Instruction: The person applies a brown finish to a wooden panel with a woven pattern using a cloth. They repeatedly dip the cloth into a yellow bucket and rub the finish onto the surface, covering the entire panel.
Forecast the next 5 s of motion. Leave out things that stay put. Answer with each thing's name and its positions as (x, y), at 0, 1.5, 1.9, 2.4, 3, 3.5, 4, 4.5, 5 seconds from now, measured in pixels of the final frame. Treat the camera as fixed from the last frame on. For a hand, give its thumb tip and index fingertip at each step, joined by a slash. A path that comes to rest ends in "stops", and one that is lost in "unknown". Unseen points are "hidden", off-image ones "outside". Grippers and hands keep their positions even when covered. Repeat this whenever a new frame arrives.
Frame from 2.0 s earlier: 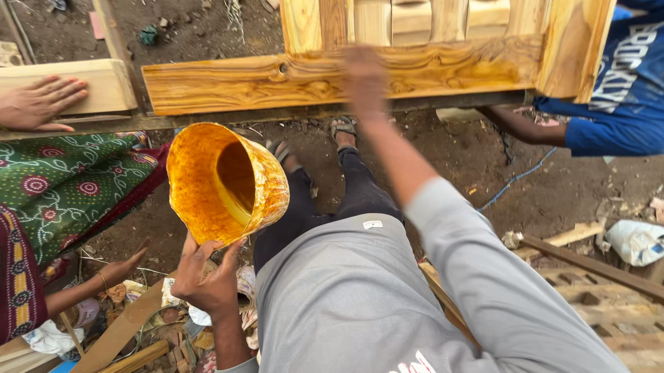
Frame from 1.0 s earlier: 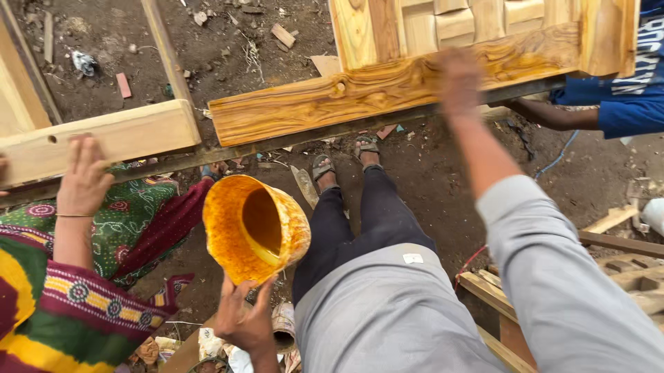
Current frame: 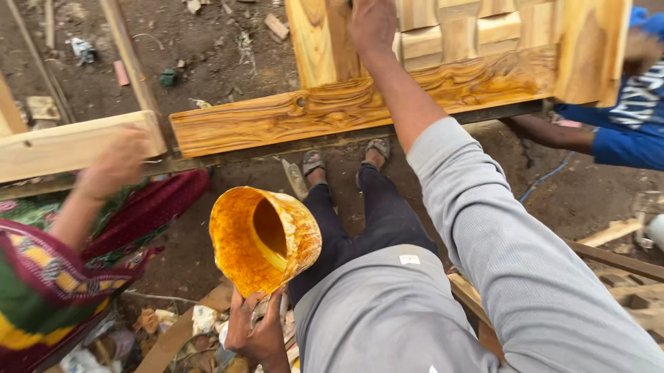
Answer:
yellow stained bucket: (265, 239) (267, 218) (279, 175) (301, 128) (342, 74) (334, 98) (327, 64) (323, 81) (339, 59)
dark cloth wad: hidden hidden hidden hidden hidden hidden hidden (403, 2) (365, 106)
left hand: (280, 288)/(259, 295) (295, 254)/(281, 262) (293, 219)/(276, 221) (313, 181)/(295, 171) (353, 138)/(336, 120) (323, 165)/(330, 148) (334, 125)/(317, 114) (330, 143)/(308, 134) (322, 132)/(310, 112)
right hand: (365, 15)/(359, 5) outside outside outside outside outside outside (442, 9)/outside (389, 95)/(360, 108)

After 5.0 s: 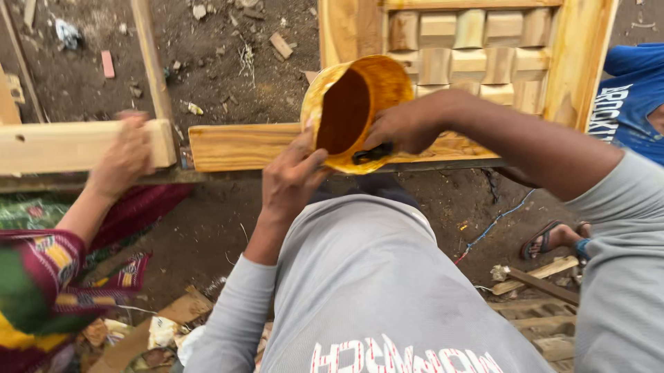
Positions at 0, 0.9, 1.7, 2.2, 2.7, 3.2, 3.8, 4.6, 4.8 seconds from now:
yellow stained bucket: (356, 112) (355, 114) (352, 111) (364, 111) (364, 113) (362, 116) (365, 108) (348, 128) (345, 118)
dark cloth wad: (371, 154) (365, 147) (347, 120) (364, 157) (359, 101) (352, 101) (400, 110) (403, 49) (403, 39)
right hand: (394, 150)/(366, 155) (376, 157)/(355, 154) (362, 136)/(334, 113) (377, 164)/(354, 160) (369, 109)/(366, 102) (354, 101)/(356, 92) (405, 118)/(403, 92) (414, 43)/(405, 42) (410, 32)/(406, 25)

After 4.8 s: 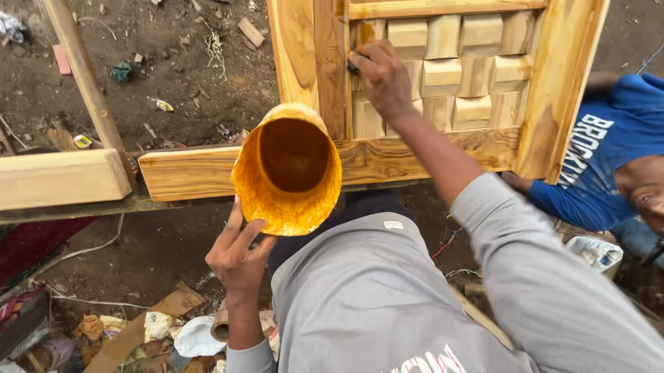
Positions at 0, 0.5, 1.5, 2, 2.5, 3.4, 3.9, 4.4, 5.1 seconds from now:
yellow stained bucket: (287, 171) (287, 166) (284, 161) (294, 176) (290, 177) (305, 166) (295, 164) (300, 138) (267, 136)
dark cloth wad: (353, 67) (373, 32) (367, 46) (354, 85) (352, 77) (396, 148) hidden hidden hidden
left hand: (271, 229)/(262, 221) (271, 225)/(260, 216) (269, 224)/(256, 217) (271, 226)/(260, 219) (275, 228)/(261, 218) (302, 230)/(287, 220) (293, 221)/(276, 209) (290, 202)/(278, 190) (268, 209)/(252, 205)
right hand: (361, 59)/(354, 54) (371, 43)/(374, 40) (379, 50)/(377, 49) (358, 73)/(353, 75) (368, 63)/(356, 62) (427, 135)/(388, 128) (313, 209)/(310, 201) (296, 177)/(299, 170) (277, 197)/(272, 189)

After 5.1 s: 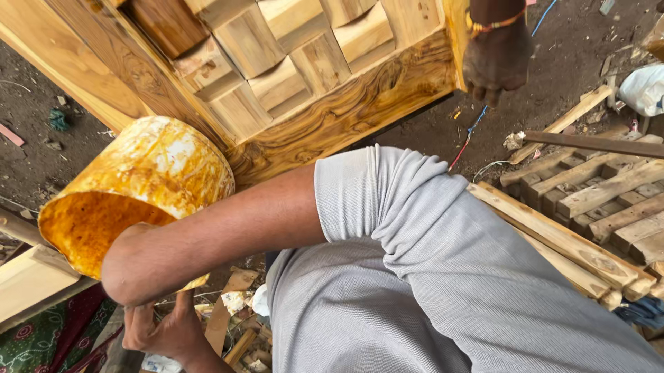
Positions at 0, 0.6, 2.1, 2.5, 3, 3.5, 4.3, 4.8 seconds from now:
yellow stained bucket: (140, 199) (138, 234) (92, 288) (125, 258) (130, 255) (132, 255) (136, 259) (139, 263)
dark cloth wad: hidden hidden (95, 263) (136, 15) (174, 56) (190, 25) (183, 11) (180, 3)
left hand: (180, 276)/(158, 283) (166, 310)/(141, 308) (173, 330)/(137, 338) (173, 319)/(143, 324) (167, 318)/(141, 321) (171, 316)/(143, 318) (174, 318)/(145, 323) (173, 320)/(146, 324)
right hand: (145, 294)/(142, 281) (162, 255)/(152, 245) (108, 285)/(74, 234) (169, 17)/outside (183, 44)/(169, 42) (179, 29)/(161, 28) outside outside

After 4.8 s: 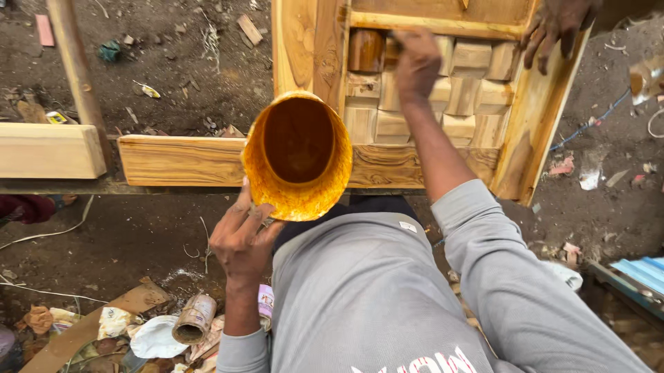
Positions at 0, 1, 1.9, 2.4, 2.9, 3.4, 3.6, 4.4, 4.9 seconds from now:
yellow stained bucket: (297, 156) (302, 154) (287, 142) (293, 143) (309, 146) (305, 136) (299, 146) (285, 145) (323, 142)
dark cloth wad: (393, 41) (383, 99) (324, 165) (325, 181) (334, 189) (322, 174) (304, 129) (307, 104) (327, 137)
left hand: (283, 213)/(268, 203) (286, 216)/(268, 203) (279, 205)/(258, 195) (278, 199)/(260, 187) (294, 200)/(284, 185) (289, 200)/(272, 186) (287, 206)/(267, 194) (289, 200)/(269, 186) (299, 208)/(284, 191)
right hand: (404, 39)/(392, 37) (388, 101)/(387, 83) (335, 183)/(321, 153) (339, 187)/(314, 173) (338, 212)/(322, 179) (331, 185)/(320, 169) (315, 141)/(301, 127) (313, 114)/(314, 99) (332, 145)/(324, 125)

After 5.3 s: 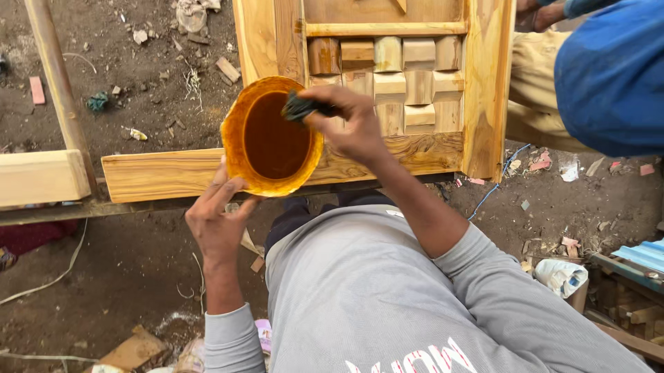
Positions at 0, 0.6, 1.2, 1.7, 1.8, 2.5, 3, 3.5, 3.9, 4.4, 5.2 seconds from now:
dark cloth wad: (305, 107) (387, 44) (402, 47) (391, 61) (383, 55) (407, 66) (427, 34) (411, 61) (429, 53) (439, 74) (462, 54)
left hand: (257, 199)/(243, 182) (257, 197)/(245, 182) (254, 196)/(242, 181) (260, 192)/(246, 179) (261, 193)/(248, 179) (262, 188)/(250, 175) stops
right hand: (315, 120)/(309, 98) (385, 64)/(383, 55) (404, 57)/(408, 46) (393, 61)/(385, 55) (390, 58)/(380, 53) (409, 61)/(410, 50) (428, 33)/(426, 25) (417, 53)/(414, 60) (429, 60)/(428, 58) (433, 68)/(431, 66) (461, 54)/(462, 47)

